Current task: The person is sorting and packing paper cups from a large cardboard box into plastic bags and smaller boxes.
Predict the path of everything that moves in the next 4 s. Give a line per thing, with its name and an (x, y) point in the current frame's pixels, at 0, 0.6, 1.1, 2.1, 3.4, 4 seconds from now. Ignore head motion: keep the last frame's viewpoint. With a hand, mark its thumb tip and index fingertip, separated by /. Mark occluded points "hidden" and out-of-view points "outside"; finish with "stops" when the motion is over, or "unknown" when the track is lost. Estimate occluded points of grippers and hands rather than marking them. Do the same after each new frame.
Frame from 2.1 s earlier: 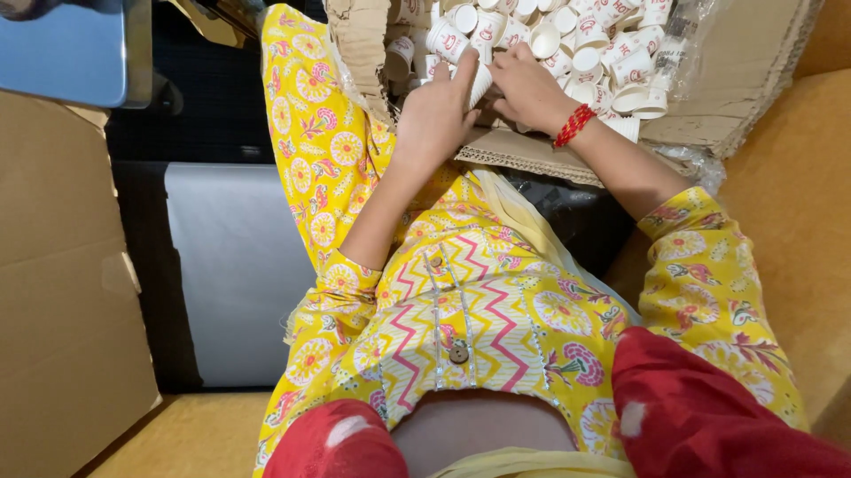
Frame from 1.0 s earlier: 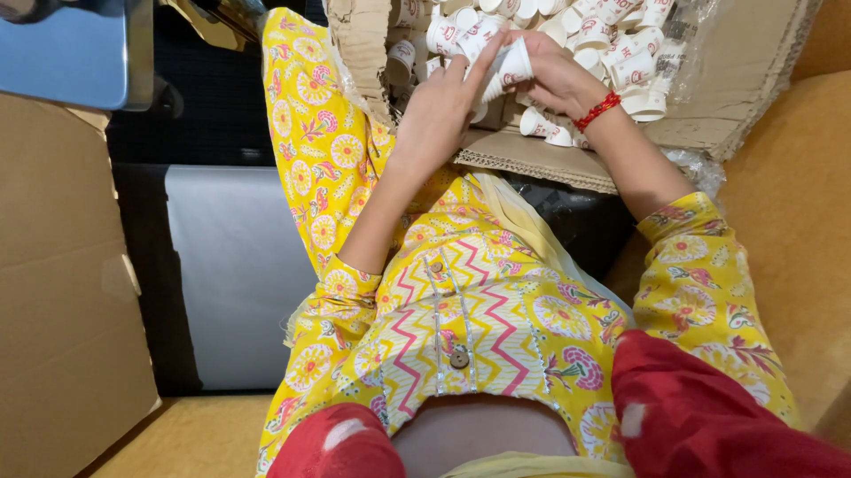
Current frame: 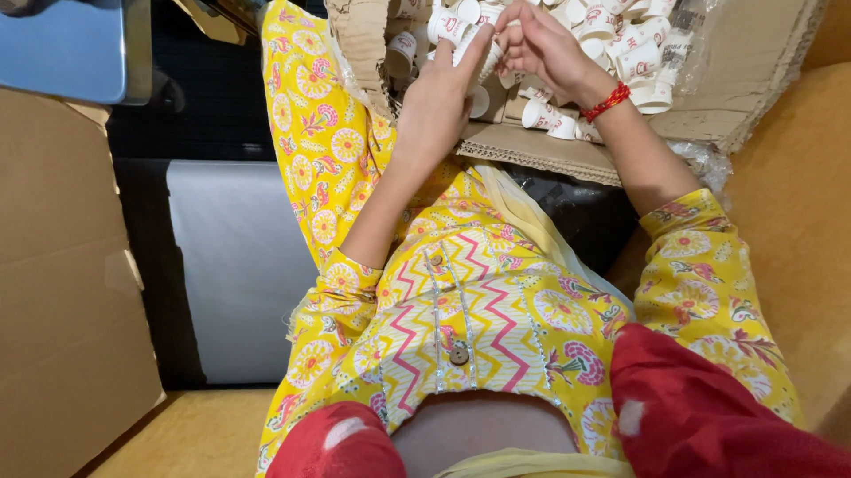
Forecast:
white paper cup with red print: hidden hidden hidden hidden (503, 109) (501, 33)
right hand: (527, 10)/(503, 31) (509, 56)/(515, 51) (501, 45)/(505, 46) (555, 51)/(548, 30) (506, 124)/(521, 97) (519, 26)/(518, 12)

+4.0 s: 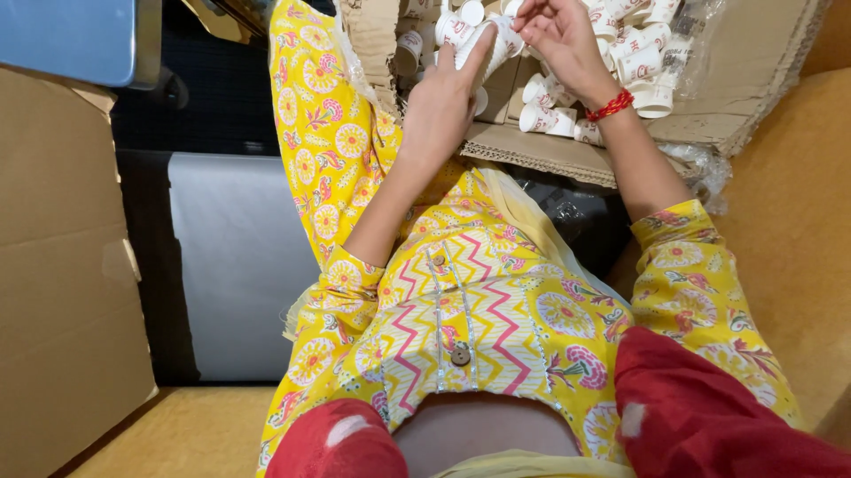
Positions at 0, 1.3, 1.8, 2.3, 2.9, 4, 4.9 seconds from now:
tall stack of white paper cups: (485, 49) (269, 65) hidden hidden (529, 36) (511, 32) outside
white paper cup with red print: hidden (458, 102) (458, 102) (485, 103) outside hidden hidden
left hand: (466, 98)/(488, 24) (218, 50)/(205, 28) unknown
right hand: (523, 30)/(523, 16) (481, 79)/(469, 63) (497, 77)/(489, 62) (499, 114)/(488, 96) outside (530, 48)/(526, 29) outside

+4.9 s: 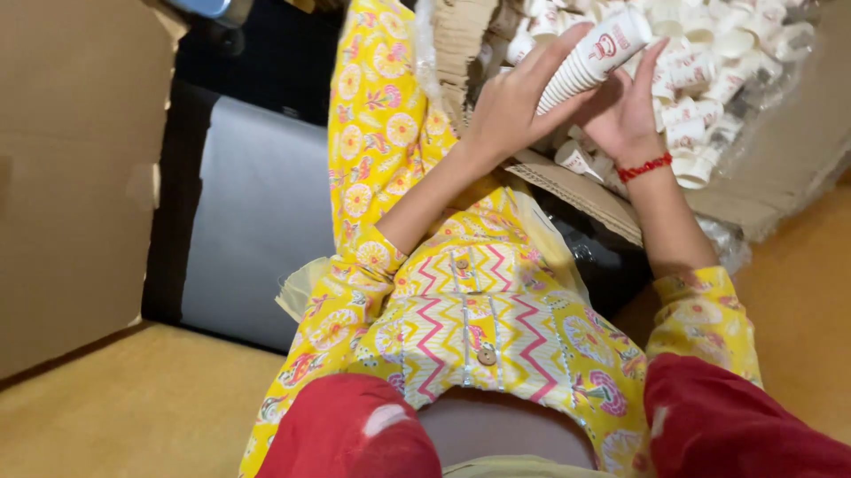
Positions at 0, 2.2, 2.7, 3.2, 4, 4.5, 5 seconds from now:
tall stack of white paper cups: (592, 61) outside outside stops
clear printed plastic bag: hidden hidden hidden hidden (413, 167) (430, 106) (520, 109)
left hand: (580, 100)/(575, 26) outside outside (260, 155)/(250, 145) (382, 88)/(362, 40) (359, 95)/(347, 75) (399, 79)/(371, 39)
right hand: (670, 37)/(571, 33) (710, 94)/(732, 46) unknown

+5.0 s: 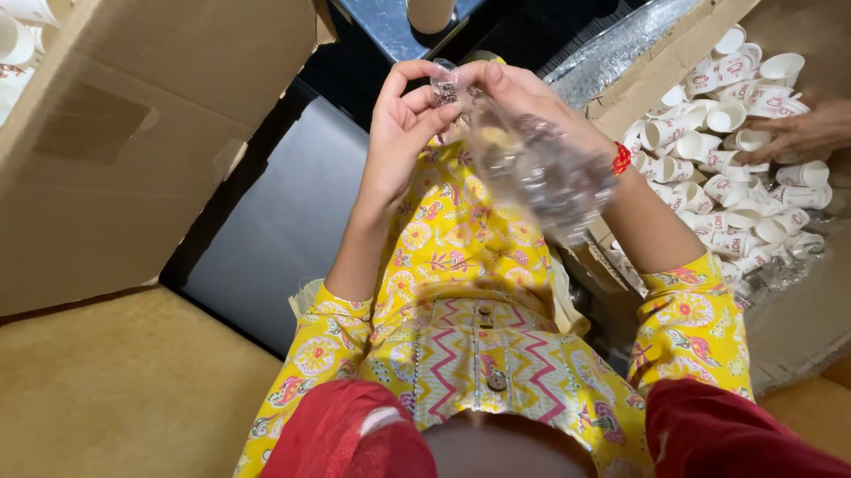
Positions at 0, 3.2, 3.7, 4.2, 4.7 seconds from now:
tall stack of white paper cups: (429, 13) hidden (468, 83) (504, 103) (503, 131)
clear printed plastic bag: (532, 162) hidden (482, 106) (490, 114) (490, 137)
left hand: (449, 111)/(438, 76) (386, 28)/(377, 36) (412, 43)/(409, 40) (482, 108)/(477, 97) (506, 146)/(474, 91)
right hand: (486, 71)/(462, 76) (465, 48)/(466, 47) (475, 46)/(477, 55) (517, 129)/(497, 108) (506, 166)/(494, 147)

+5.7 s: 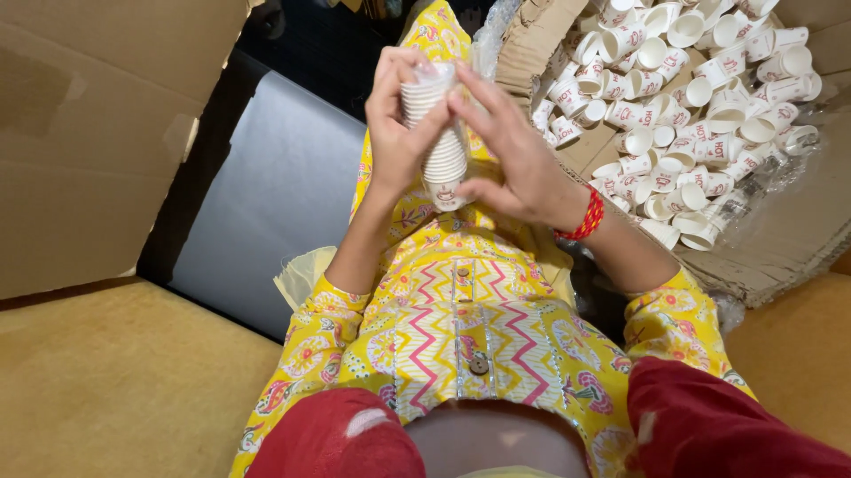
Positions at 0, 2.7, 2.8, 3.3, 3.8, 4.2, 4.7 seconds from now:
tall stack of white paper cups: (439, 135) hidden hidden hidden outside stops
clear printed plastic bag: (437, 129) hidden hidden hidden outside stops
left hand: (454, 105)/(430, 94) (377, 5)/outside (419, 48)/outside (616, 131)/(628, 94) (574, 141)/(577, 115) (572, 136)/(571, 114) (577, 135)/(612, 77)
right hand: (453, 182)/(447, 109) (465, 185)/(459, 179) (487, 188)/(482, 183) (761, 149)/(752, 149) unknown

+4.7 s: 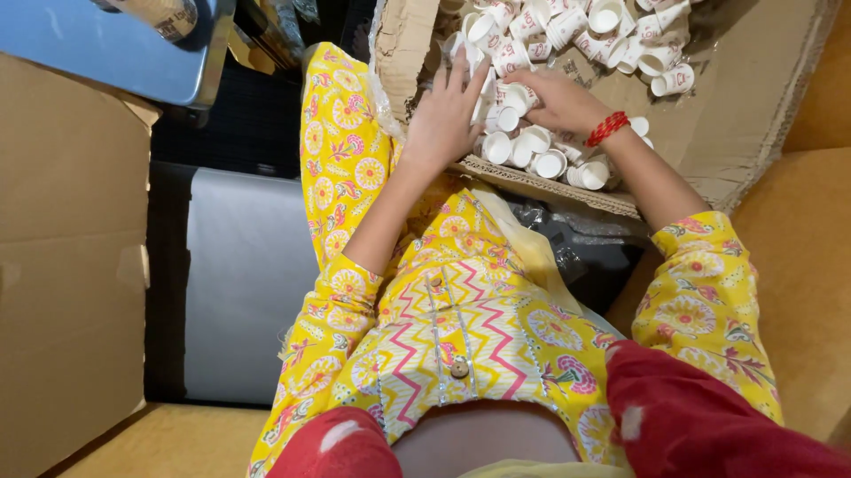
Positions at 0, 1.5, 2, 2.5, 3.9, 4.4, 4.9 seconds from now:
short stack of white paper cups: (476, 82) (474, 95) (456, 87) (466, 77) (455, 81) (461, 86) (461, 96)
left hand: (482, 124)/(482, 62) (479, 115)/(470, 85) (474, 116)/(464, 93) (476, 115)/(462, 46) (454, 117)/(455, 49) (459, 115)/(449, 46) (477, 111)/(450, 82)
right hand: (523, 117)/(502, 80) (524, 107)/(541, 91) unknown

